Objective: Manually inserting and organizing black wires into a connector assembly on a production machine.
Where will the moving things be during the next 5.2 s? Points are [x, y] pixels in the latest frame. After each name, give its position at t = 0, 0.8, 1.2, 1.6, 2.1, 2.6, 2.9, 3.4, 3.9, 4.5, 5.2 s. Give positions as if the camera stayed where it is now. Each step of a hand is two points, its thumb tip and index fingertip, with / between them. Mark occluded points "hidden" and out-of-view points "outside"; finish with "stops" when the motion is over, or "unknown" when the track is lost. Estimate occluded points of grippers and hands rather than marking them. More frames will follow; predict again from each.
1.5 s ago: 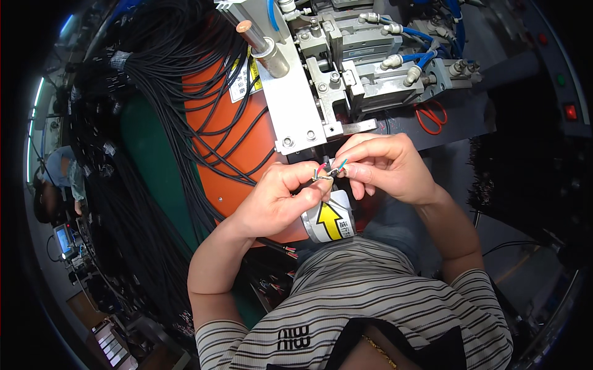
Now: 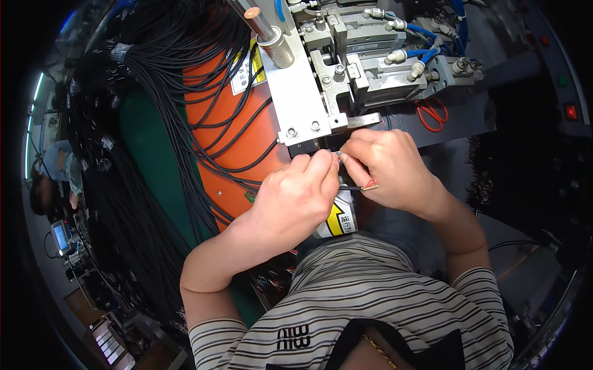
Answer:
black cable with colored wire ends: [334, 157] [331, 159] [333, 158] [334, 156] [261, 153] stops
black cable with colored wire ends: [350, 188] [345, 193] [346, 194] [344, 198] [312, 185] [317, 187] [334, 166] [332, 166] [332, 167] [330, 160] [325, 163]
left hand: [323, 182]/[330, 162] [318, 190]/[333, 159] [317, 192]/[335, 158] [320, 186]/[333, 156] [278, 175]/[285, 156] [317, 174]/[317, 160] [324, 187]/[323, 172] [333, 179]/[329, 170] [326, 183]/[327, 187] [315, 183]/[330, 161] [313, 191]/[332, 165]
right hand: [346, 160]/[349, 157] [344, 157]/[342, 148] [349, 156]/[350, 148] [346, 155]/[350, 149] [352, 175]/[345, 158] [350, 198]/[331, 174] [351, 168]/[339, 160] [343, 166]/[338, 141] [345, 165]/[330, 158] [353, 160]/[355, 156] [347, 162]/[350, 160]

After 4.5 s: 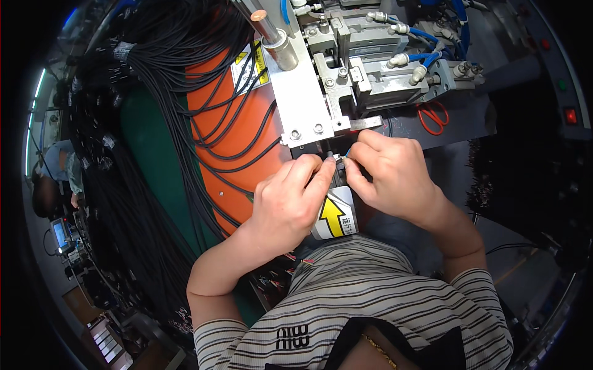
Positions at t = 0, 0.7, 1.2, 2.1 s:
black cable with colored wire ends: [332, 162] [327, 165] [327, 162] [267, 162]
left hand: [316, 184]/[332, 163] [315, 192]/[334, 167] [319, 191]/[333, 163] [238, 184]/[242, 148]

